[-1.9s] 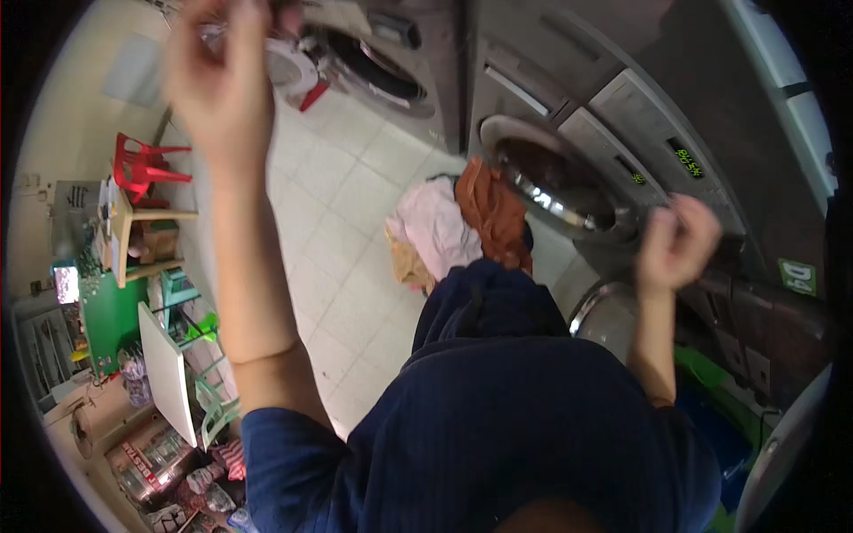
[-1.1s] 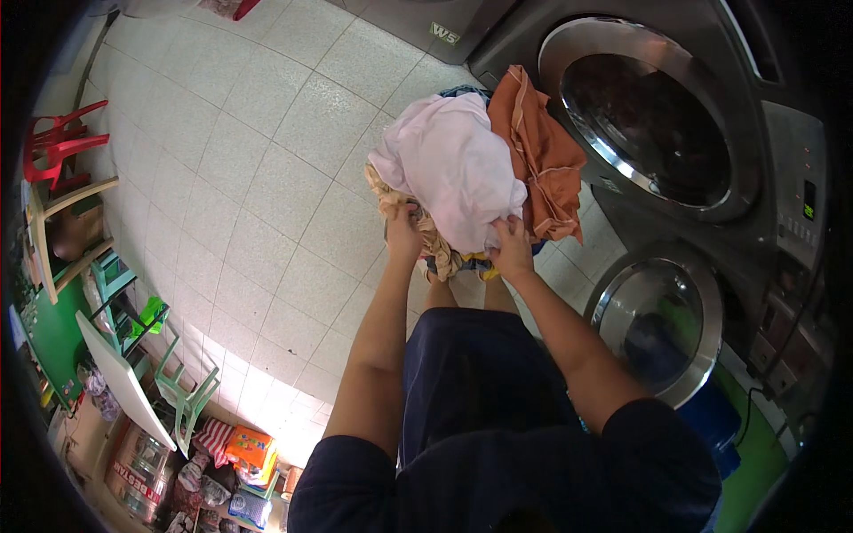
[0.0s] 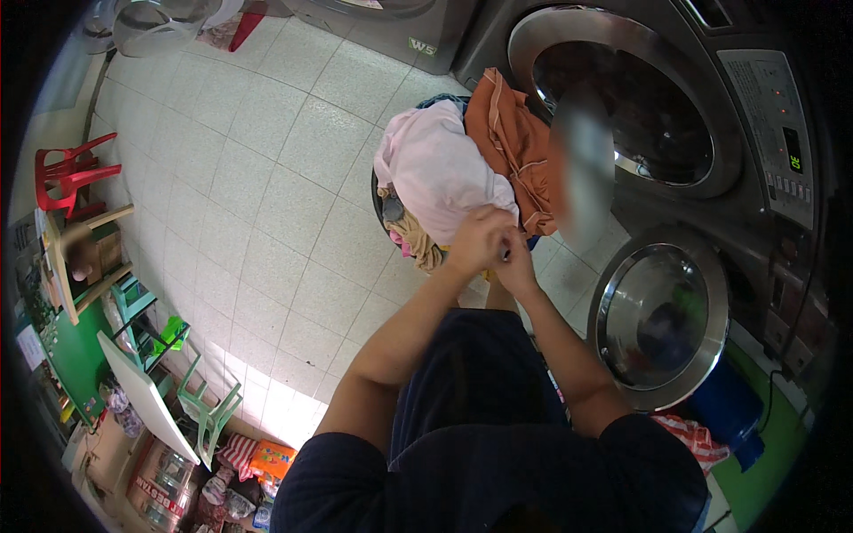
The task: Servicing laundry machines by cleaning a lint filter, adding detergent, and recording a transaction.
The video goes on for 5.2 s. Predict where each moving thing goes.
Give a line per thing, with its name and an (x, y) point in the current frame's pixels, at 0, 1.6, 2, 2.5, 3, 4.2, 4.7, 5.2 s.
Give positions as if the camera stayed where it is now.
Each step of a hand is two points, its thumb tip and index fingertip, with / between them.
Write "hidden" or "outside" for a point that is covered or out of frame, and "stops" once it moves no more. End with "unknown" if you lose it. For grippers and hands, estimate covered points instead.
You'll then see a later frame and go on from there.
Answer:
pale pink cloth: (440, 167) (602, 214) (647, 287) hidden (694, 439) (469, 175) (477, 175) (476, 182)
left hand: (502, 224)/(505, 216) (390, 202)/(382, 189) (253, 171)/(235, 143) (267, 413)/(268, 395) (322, 361)/(315, 371) (411, 146)/(408, 141) (432, 223)/(431, 237) (428, 239)/(419, 244)
right hand: (485, 252)/(497, 222) (756, 208)/(764, 186) (829, 237)/(827, 200) (735, 443)/(763, 375) (719, 306)/(723, 302) (472, 127)/(477, 131) (532, 198)/(544, 195) (532, 194)/(524, 197)

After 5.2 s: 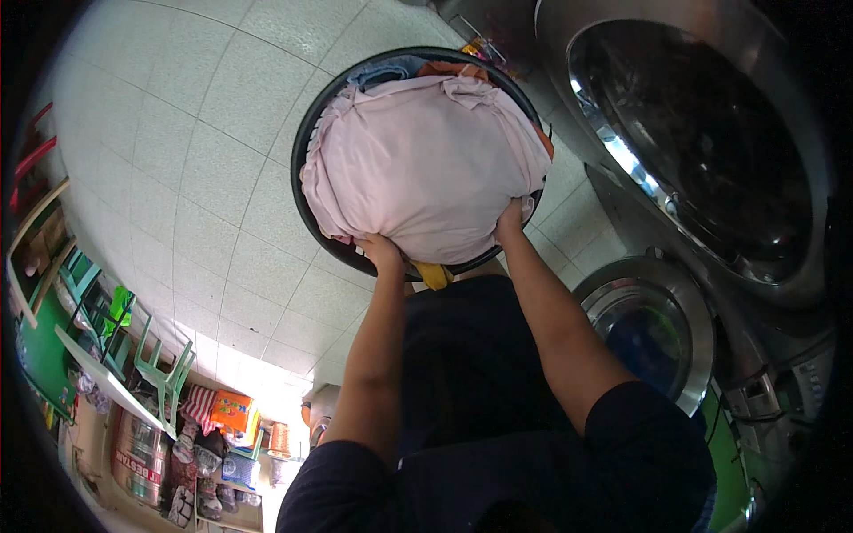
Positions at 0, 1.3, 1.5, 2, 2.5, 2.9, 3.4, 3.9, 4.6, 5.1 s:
pale pink cloth: (426, 167) (415, 192) (422, 183) (417, 195) stops
left hand: (358, 236)/(349, 236) (392, 103)/(392, 77) (390, 89)/(396, 75) (350, 269)/(342, 260) (494, 522)/(513, 491) unknown
right hand: (501, 185)/(488, 182) (417, 108)/(411, 89) (417, 87)/(413, 77) (623, 294)/(611, 292) (690, 518)/(716, 502) outside unknown

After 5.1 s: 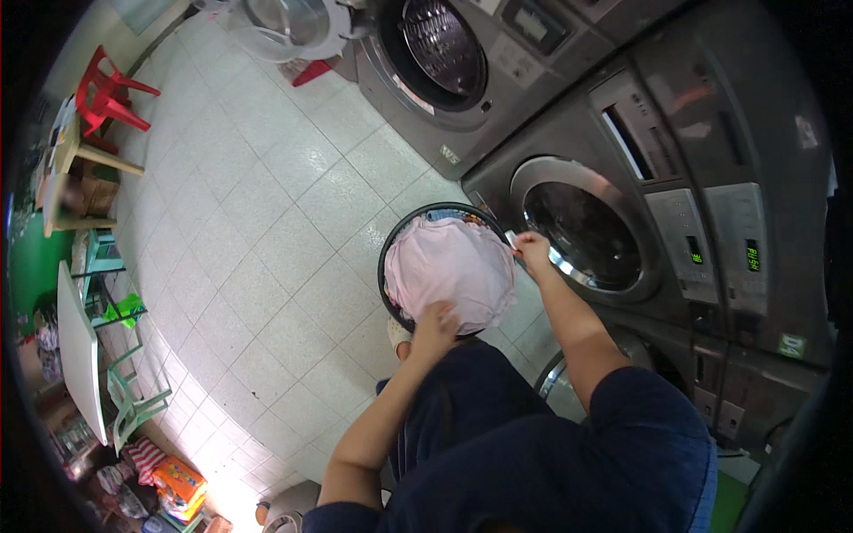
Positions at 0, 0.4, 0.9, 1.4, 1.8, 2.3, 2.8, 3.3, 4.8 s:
pale pink cloth: (449, 272) (449, 272) (449, 272) (447, 272) (447, 273) (439, 279) (444, 279) (337, 257) hidden
round black laundry basket with clothes: (446, 270) (446, 270) (446, 270) (446, 270) (446, 270) (439, 277) (443, 278) (346, 259) hidden
small white name tag: (512, 240) (476, 212) (473, 212) (474, 212) (474, 212) (474, 212) (476, 213) (370, 191) hidden
left hand: (455, 318)/(449, 306) (414, 333)/(411, 333) (428, 305)/(419, 298) (403, 271)/(387, 264) (394, 298)/(380, 290) (397, 317)/(385, 306) (407, 332)/(396, 335) (301, 325)/(295, 326) unknown
right hand: (511, 238)/(514, 237) (475, 212)/(478, 211) (478, 214)/(490, 216) (495, 279)/(501, 272) (501, 301)/(512, 293) (474, 314)/(480, 306) (507, 261)/(511, 264) (396, 240)/(402, 238) (699, 485)/(705, 486)

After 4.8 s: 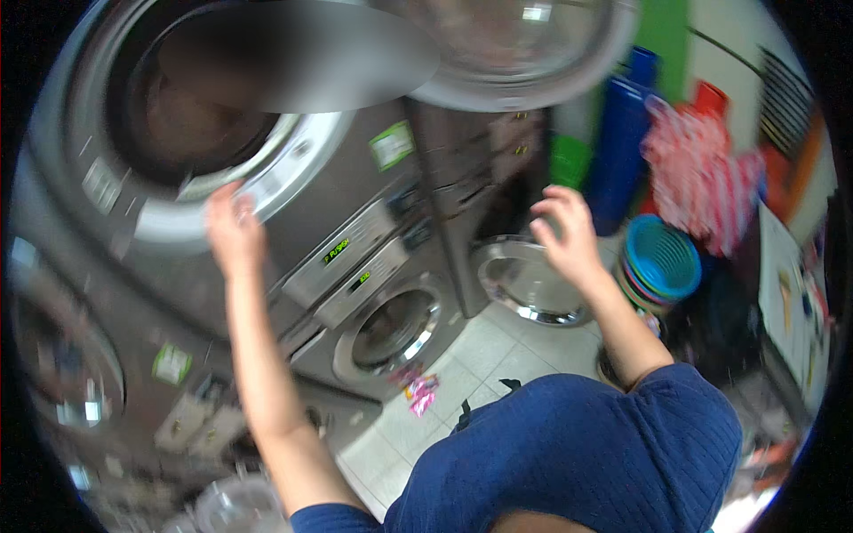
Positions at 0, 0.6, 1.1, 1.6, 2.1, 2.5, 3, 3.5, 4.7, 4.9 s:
mesh lint filter: (247, 167) (218, 99) (411, 56) (615, 259) (673, 251) (684, 253) (695, 271) (690, 286) (687, 299) (689, 298)
wooden-handled paintbrush: hidden (785, 289) (785, 289) (785, 289) (783, 295) (730, 259) (688, 284) (700, 324) (684, 303) (690, 301)
left hand: (248, 200)/(241, 189) (206, 54)/(194, 44) outside (606, 250)/(620, 256) (664, 240)/(669, 241) (684, 247)/(687, 250) (694, 264)/(697, 265) (689, 281)/(691, 282) (690, 295)/(691, 298) (692, 294)/(693, 297)
right hand: (538, 226)/(541, 211) (616, 289)/(623, 284) (617, 388)/(624, 384) (753, 348)/(755, 347) (780, 305)/(785, 305) (726, 281)/(729, 266) (685, 310)/(689, 303) (693, 335)/(693, 340) (683, 317)/(681, 318) (683, 312)/(682, 315)

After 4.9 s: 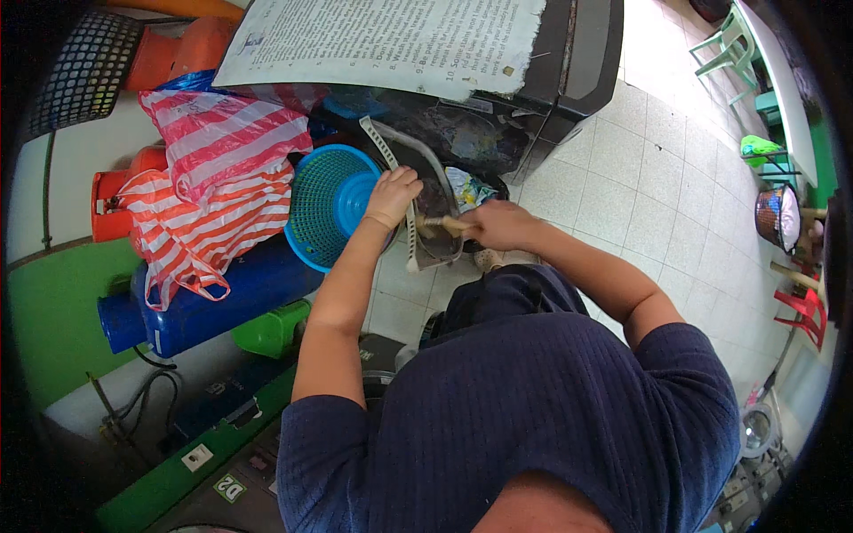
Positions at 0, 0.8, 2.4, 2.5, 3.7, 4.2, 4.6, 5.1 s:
mesh lint filter: (420, 197) (428, 226) (424, 228) (424, 230) (406, 206) (396, 238) (420, 276) outside
wooden-handled paintbrush: (446, 224) (445, 168) (460, 169) (442, 177) (429, 172) (496, 196) (483, 240) (566, 321)
left hand: (414, 193)/(416, 189) (416, 222)/(417, 218) (418, 225)/(419, 221) (417, 225)/(418, 220) (365, 201)/(379, 202) (363, 286)/(378, 265) (418, 332)/(420, 308) outside
right hand: (469, 237)/(465, 226) (478, 177)/(462, 165) (477, 176)/(463, 162) (476, 179)/(459, 163) (467, 198)/(446, 189) (514, 193)/(494, 193) (523, 259)/(496, 255) (574, 316)/(560, 309)

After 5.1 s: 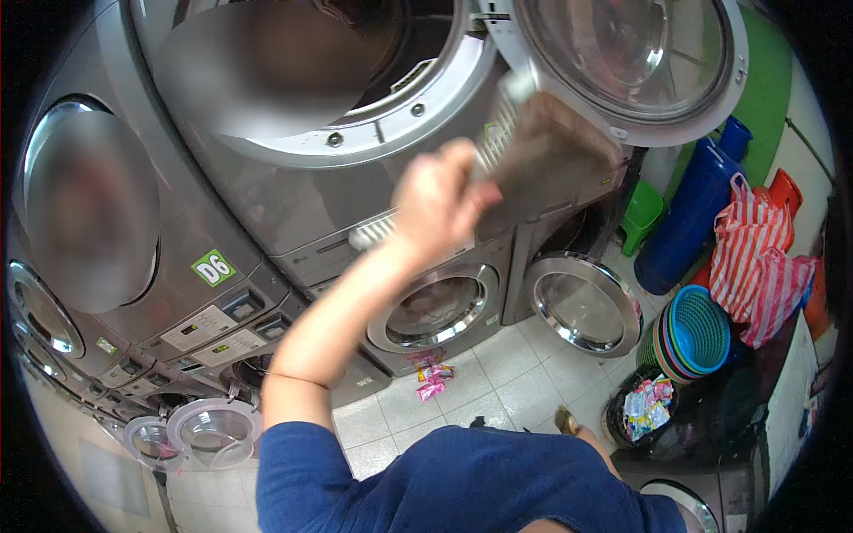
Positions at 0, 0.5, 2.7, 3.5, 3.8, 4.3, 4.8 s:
mesh lint filter: (533, 167) (309, 86) (353, 109) stops
wooden-handled paintbrush: (570, 425) (516, 372) (704, 172) (551, 225) (395, 330) (543, 188) (699, 98)
left hand: (479, 190)/(463, 155) (318, 6)/outside (538, 126)/(528, 118) (392, 351)/(389, 320) (319, 457)/(312, 439) (364, 522)/(361, 518) (383, 468)/(380, 463)
right hand: (570, 433)/(576, 426) (530, 389)/(531, 380) (660, 158)/(674, 148) (520, 255)/(520, 251) (417, 380)/(428, 346) (563, 244)/(571, 207) (696, 117)/(697, 102)

